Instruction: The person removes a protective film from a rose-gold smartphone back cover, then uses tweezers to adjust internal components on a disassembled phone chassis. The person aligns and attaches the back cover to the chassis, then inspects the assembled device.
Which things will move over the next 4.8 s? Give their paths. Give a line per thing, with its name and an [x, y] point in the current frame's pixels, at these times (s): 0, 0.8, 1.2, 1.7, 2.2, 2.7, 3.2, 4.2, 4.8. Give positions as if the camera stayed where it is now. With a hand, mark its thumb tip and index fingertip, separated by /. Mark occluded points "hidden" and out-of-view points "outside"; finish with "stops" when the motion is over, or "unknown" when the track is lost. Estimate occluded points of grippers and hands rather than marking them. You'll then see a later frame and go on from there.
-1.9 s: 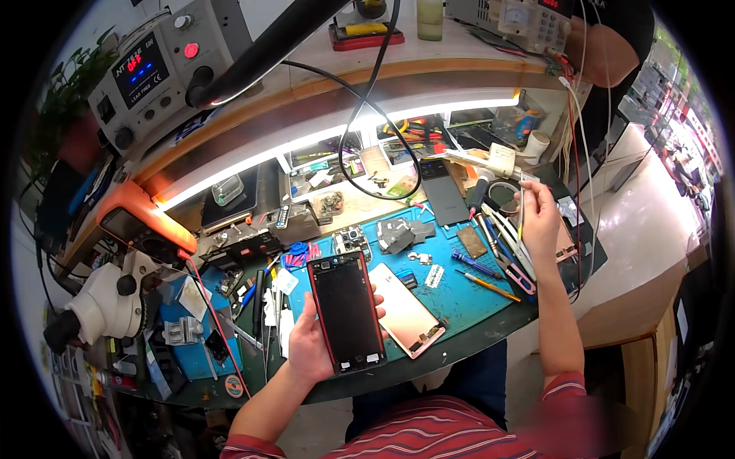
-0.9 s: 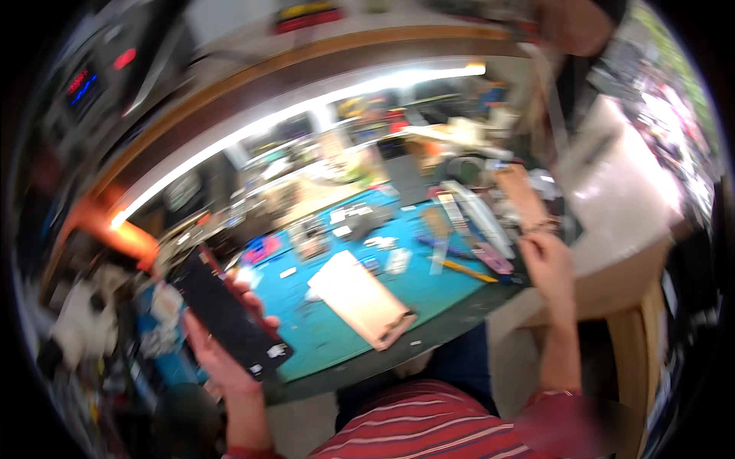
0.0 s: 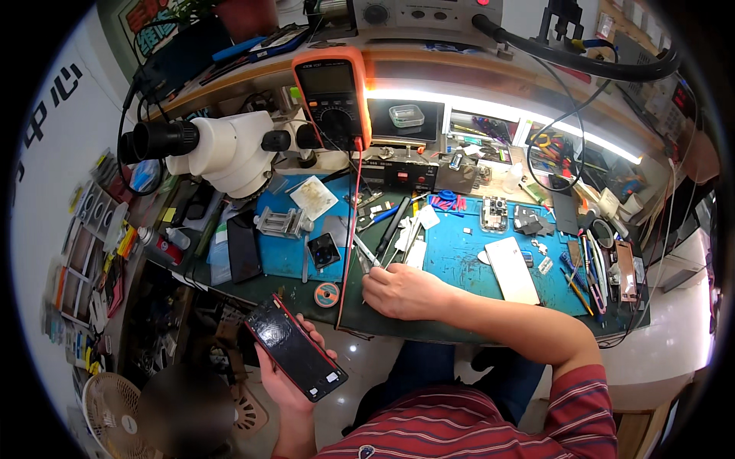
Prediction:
black phone chassis with red edges: [295, 349] [413, 308] [463, 277] [469, 283] [468, 283] [469, 282] [469, 281] hidden hidden
long metal tweezers: [364, 264] [520, 277] [552, 228] [552, 236] stops
left hand: [256, 340]/[294, 317] [374, 282]/[435, 282] [432, 250]/[484, 257] [437, 256]/[486, 264] stops
right hand: [382, 299]/[375, 291] [494, 284]/[491, 266] [541, 231]/[523, 220] [539, 240]/[521, 233] [534, 245]/[521, 236] stops

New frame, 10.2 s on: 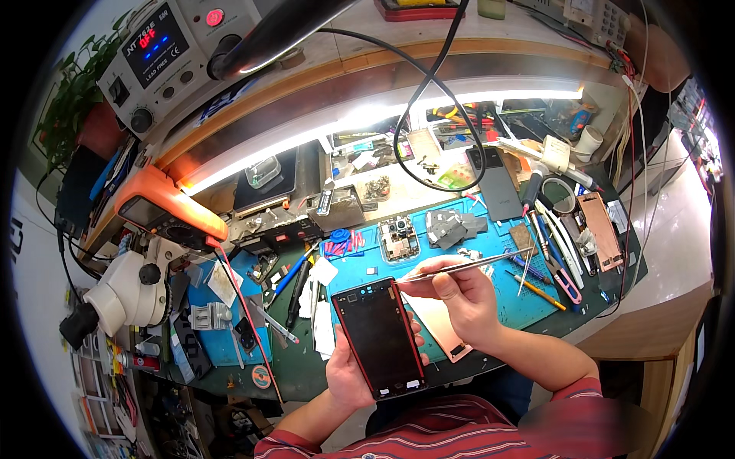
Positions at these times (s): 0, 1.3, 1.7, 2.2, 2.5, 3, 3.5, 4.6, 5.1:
black phone chassis with red edges: [378, 339] hidden [378, 338] [378, 339] [377, 339] [379, 339] [367, 329] [342, 327] [368, 330]
long metal tweezers: [464, 265] [465, 267] [465, 267] [465, 267] [465, 266] [466, 265] [457, 275] [563, 385] [430, 327]
right hand: [439, 279]/[423, 271] [436, 281]/[420, 272] [439, 280]/[422, 269] [440, 279]/[422, 267] [439, 280]/[422, 268] [438, 278]/[421, 271] [427, 299]/[417, 296] [554, 384]/[555, 374] [408, 343]/[393, 318]

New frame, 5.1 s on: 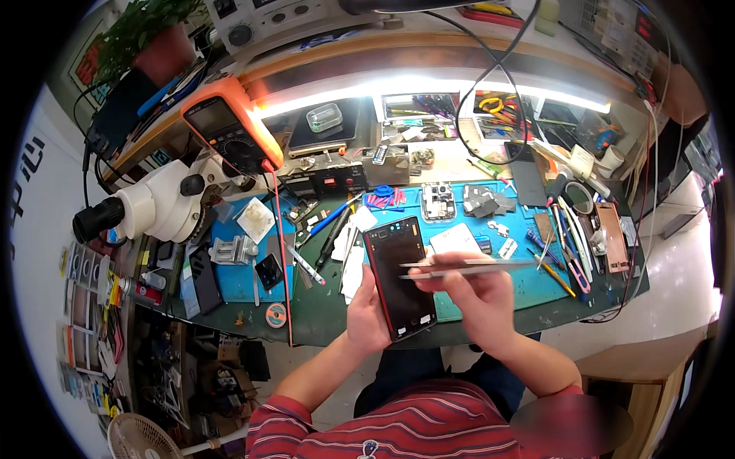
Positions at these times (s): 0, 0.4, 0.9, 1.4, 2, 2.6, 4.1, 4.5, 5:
long metal tweezers: [469, 267] [450, 247] stops
right hand: [447, 280]/[436, 255] [416, 256]/[407, 237] stops

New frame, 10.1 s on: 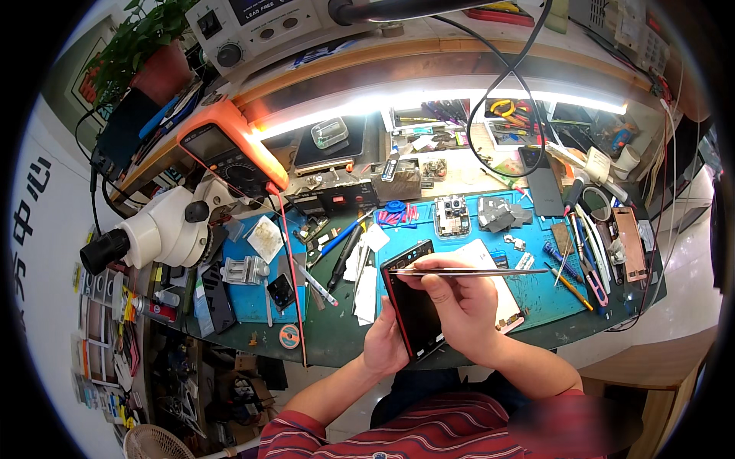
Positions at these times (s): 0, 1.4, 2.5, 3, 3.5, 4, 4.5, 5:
black phone chassis with red edges: [413, 302] hidden [414, 302] [401, 303] [382, 305] [384, 302] [388, 302] [411, 304]
long metal tweezers: hidden [469, 271] [471, 271] [454, 271] [439, 262] [440, 258] [443, 260] [464, 271]

